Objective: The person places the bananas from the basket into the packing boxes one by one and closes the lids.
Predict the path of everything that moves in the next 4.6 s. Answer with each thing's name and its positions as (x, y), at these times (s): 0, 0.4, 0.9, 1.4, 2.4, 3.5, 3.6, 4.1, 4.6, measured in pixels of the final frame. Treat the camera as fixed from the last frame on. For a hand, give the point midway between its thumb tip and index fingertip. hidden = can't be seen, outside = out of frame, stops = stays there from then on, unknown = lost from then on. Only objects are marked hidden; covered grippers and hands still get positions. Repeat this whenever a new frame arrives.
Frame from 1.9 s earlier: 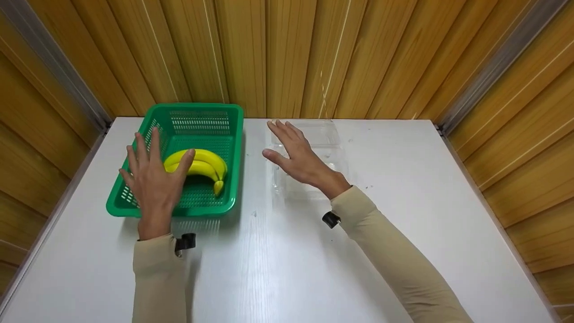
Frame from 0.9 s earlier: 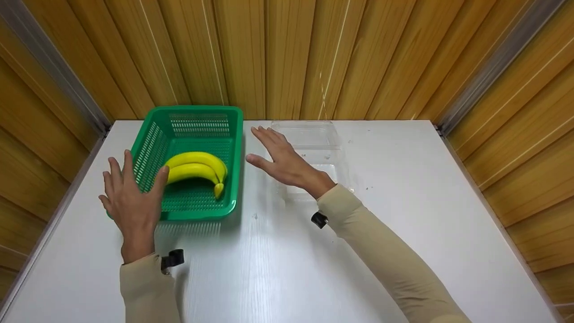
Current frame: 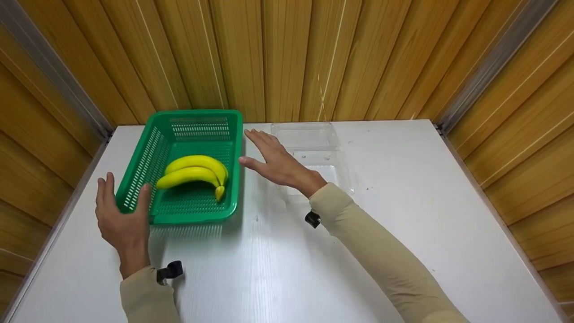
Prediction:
left hand: (131, 182) (132, 187) (134, 194) (136, 197) stops

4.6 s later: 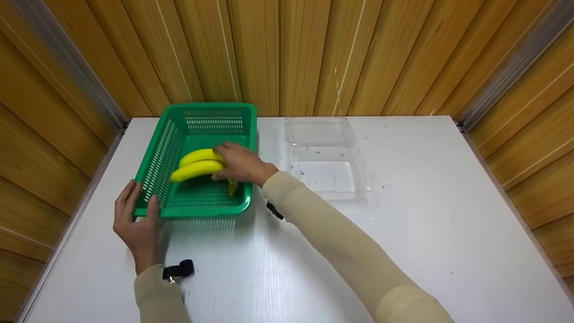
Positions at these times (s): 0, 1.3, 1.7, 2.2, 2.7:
right hand: (217, 166) (217, 170) (216, 166) (215, 161) (217, 154)

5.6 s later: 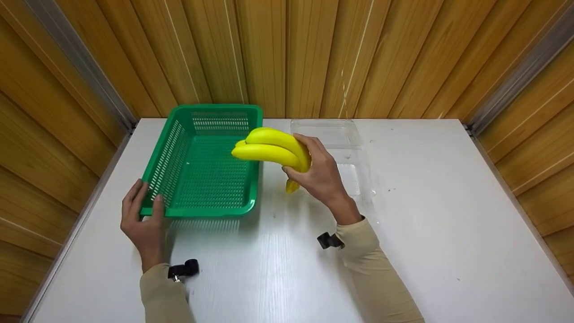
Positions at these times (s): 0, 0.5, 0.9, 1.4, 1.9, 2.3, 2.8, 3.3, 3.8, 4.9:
bunch of yellow bananas: (277, 150) (287, 151) (292, 152) (298, 152) (309, 151) (318, 151) (324, 151) (330, 152) (336, 152) (335, 157)
right hand: (293, 154) (303, 156) (309, 157) (315, 158) (325, 156) (333, 156) (339, 156) (346, 156) (351, 157) (350, 162)

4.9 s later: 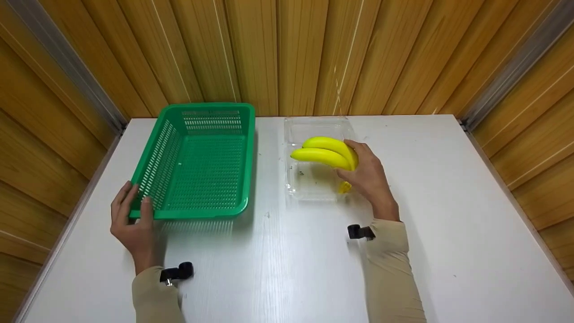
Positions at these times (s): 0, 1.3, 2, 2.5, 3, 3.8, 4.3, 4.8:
right hand: (345, 159) (342, 162) (341, 163) (339, 164) (339, 164) (345, 159) (357, 154) (365, 154)

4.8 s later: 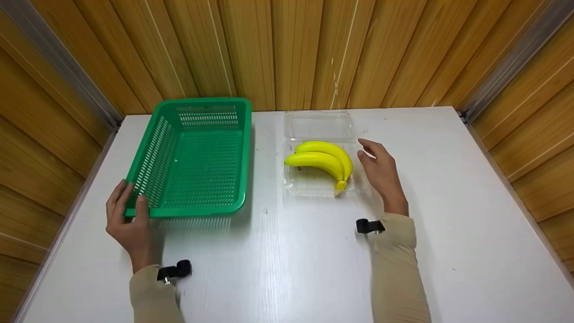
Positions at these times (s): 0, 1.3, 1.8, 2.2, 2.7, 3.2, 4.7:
left hand: (140, 191) (140, 193) (139, 192) (141, 192) (135, 190) (126, 184) (186, 162)

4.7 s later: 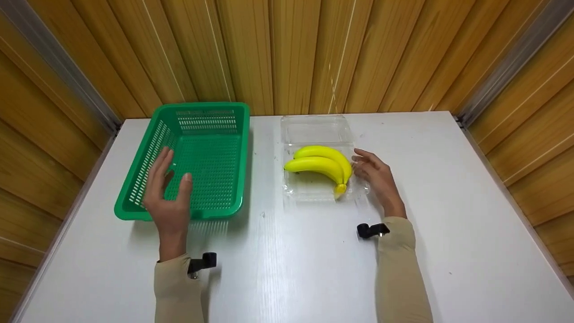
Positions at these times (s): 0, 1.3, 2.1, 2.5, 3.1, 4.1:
left hand: (184, 165) (238, 154) (271, 153) (280, 153) (289, 151) (293, 155)

